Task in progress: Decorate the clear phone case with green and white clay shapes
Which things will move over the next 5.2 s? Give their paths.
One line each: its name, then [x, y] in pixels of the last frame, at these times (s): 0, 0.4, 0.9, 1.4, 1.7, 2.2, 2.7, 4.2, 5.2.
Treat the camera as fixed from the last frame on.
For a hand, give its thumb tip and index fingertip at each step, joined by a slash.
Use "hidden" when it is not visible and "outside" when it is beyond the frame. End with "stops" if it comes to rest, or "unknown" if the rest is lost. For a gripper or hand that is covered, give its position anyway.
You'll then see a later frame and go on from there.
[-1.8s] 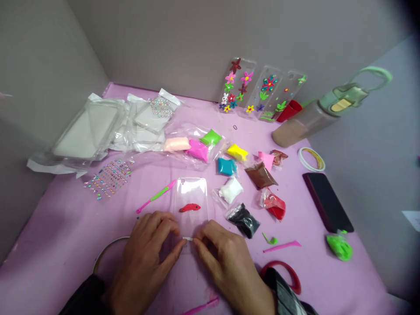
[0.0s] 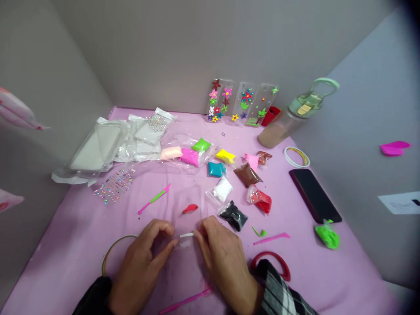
clear phone case with red clay shape: [189, 216] [189, 208] [182, 205] [186, 203] [184, 202] [181, 205] [181, 205] [190, 221] [191, 217]
small white tape strip: [186, 235] [188, 234] [185, 234] [184, 230] [181, 226] [180, 225] [179, 225] [109, 216] [110, 215]
green clay strip: [157, 197] [157, 197] [157, 197] [157, 197] [157, 197] [157, 197] [157, 197] [157, 197] [191, 236]
pink plastic sculpting tool: [154, 199] [154, 199] [154, 199] [154, 199] [154, 199] [154, 199] [154, 199] [154, 199] [194, 236]
left hand: [176, 236]/[173, 240] [181, 234]/[174, 230] [173, 227]/[169, 222] [178, 238]/[185, 238] [179, 233]/[186, 231] [178, 232]/[184, 233] [175, 234]/[182, 234] [101, 230]/[111, 220] [170, 236]/[174, 242]
right hand: [200, 232]/[200, 237] [195, 233]/[197, 241] [191, 233]/[193, 240] [192, 237]/[193, 238] [193, 237]/[186, 235] [191, 241]/[182, 240] [191, 241]/[181, 239] [195, 251]/[192, 238] [202, 238]/[201, 236]

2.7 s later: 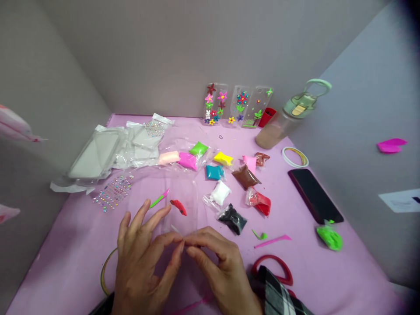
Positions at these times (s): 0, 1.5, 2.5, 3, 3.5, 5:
clear phone case with red clay shape: [178, 211] [188, 226] [189, 222] stops
small white tape strip: [177, 231] [107, 224] stops
green clay strip: [157, 201] [157, 201] [189, 241] [185, 244] stops
pink plastic sculpting tool: [155, 204] [155, 204] [192, 241] [187, 246] stops
left hand: [173, 241]/[180, 240] [98, 238]/[109, 228] [168, 242]/[172, 248] [167, 241]/[171, 246] [171, 239]/[172, 246] [180, 280]/[188, 257]
right hand: [188, 247]/[178, 246] [193, 257]/[191, 243] [200, 243]/[199, 241] [201, 251]/[194, 254] [200, 249]/[197, 256] [200, 248]/[200, 255]

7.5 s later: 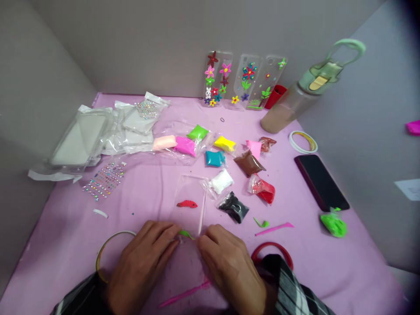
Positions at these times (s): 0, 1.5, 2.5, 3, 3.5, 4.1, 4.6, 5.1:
pink plastic sculpting tool: [194, 240] [187, 256] [230, 233] [230, 234] [224, 235] [231, 248] [212, 265] [211, 261]
left hand: [175, 241]/[184, 228] [178, 278]/[184, 270] [172, 262]/[186, 244] [176, 264]/[197, 244] [177, 259]/[203, 242] [181, 277]/[204, 262] [166, 257]/[182, 250] [163, 253]/[180, 247]
right hand: [202, 239]/[204, 259] [203, 248]/[195, 247] [220, 231]/[213, 235] [217, 233]/[211, 235] [213, 236]/[207, 236] [219, 237]/[214, 240] [201, 252]/[194, 256] [199, 248]/[191, 251]

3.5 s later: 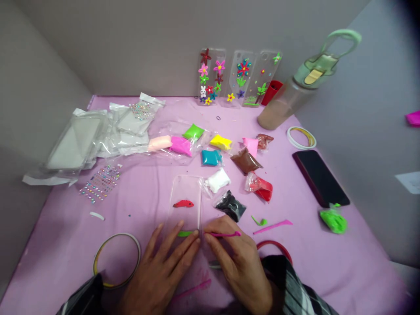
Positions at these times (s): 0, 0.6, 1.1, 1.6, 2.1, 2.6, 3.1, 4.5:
clear phone case with red clay shape: [185, 210] [185, 210] [185, 210] [185, 211] [186, 212] [182, 206] [159, 194] [157, 199]
green clay strip: [186, 234] [187, 235] [186, 235] [185, 235] [186, 235] [179, 231] [140, 215] [131, 222]
pink plastic sculpting tool: [221, 234] [227, 248] [207, 265] [205, 261] [214, 253] [215, 249] [229, 244] [157, 237]
left hand: [174, 260]/[200, 242] [177, 278]/[201, 262] [163, 258]/[179, 251] [160, 254]/[177, 248] [175, 244]/[163, 229] [161, 240]/[160, 230] [124, 203]/[129, 196] [114, 218]/[121, 201]
right hand: [208, 236]/[202, 236] [214, 237]/[209, 240] [196, 252]/[189, 257] [194, 248]/[186, 252] [203, 240]/[199, 246] [202, 239]/[202, 249] [217, 236]/[216, 241] [188, 277]/[178, 263]

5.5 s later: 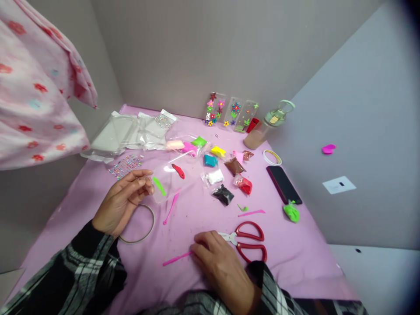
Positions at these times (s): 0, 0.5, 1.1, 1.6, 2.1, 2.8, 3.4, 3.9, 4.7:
clear phone case with red clay shape: [175, 175] [172, 174] [171, 172] [171, 173] [173, 173] [172, 173] [172, 174] [177, 178] [188, 189]
green clay strip: [159, 186] [156, 184] [155, 183] [158, 186] [160, 186] [159, 186] [158, 186] [163, 192] [188, 202]
left hand: [149, 180]/[151, 173] [144, 179]/[147, 172] [142, 179]/[145, 172] [145, 179]/[146, 172] [147, 178]/[148, 171] [147, 179]/[147, 171] [146, 180]/[147, 171] [152, 184]/[153, 174] [182, 200]/[169, 198]
right hand: [197, 256]/[191, 254] [197, 249]/[189, 248] [197, 249]/[189, 249] [197, 248]/[189, 250] [197, 248]/[190, 251] [197, 247]/[192, 251] [198, 248]/[192, 252] [205, 249]/[198, 249] [273, 221]/[257, 218]

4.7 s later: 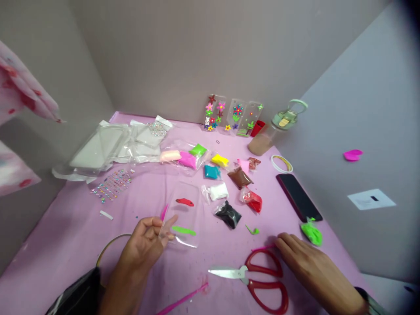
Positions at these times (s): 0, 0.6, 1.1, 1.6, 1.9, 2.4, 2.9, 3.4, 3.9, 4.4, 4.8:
green clay strip: [184, 231] [192, 236] [186, 236] stops
pink plastic sculpting tool: [265, 248] [234, 239] [207, 220] [200, 223] [197, 223] [201, 216] [196, 224] [202, 218] [196, 224] [198, 222] [202, 218]
left hand: [175, 232]/[160, 228] [180, 248]/[174, 239] [172, 271]/[186, 262] [173, 267]/[186, 258] [176, 259]/[186, 255] [171, 265]/[185, 259] [175, 265]/[185, 258] [165, 256]/[185, 254] [164, 256]/[183, 258] [161, 265]/[183, 260] [162, 264]/[183, 260]
right hand: [291, 250]/[270, 244] [210, 238]/[209, 249] [195, 221]/[193, 227] [191, 224]/[189, 229] [191, 225]/[185, 230] [193, 217]/[191, 226] [190, 224]/[186, 232] [195, 219]/[194, 228] [191, 223]/[187, 232] [192, 221]/[189, 230] [194, 218]/[193, 228]

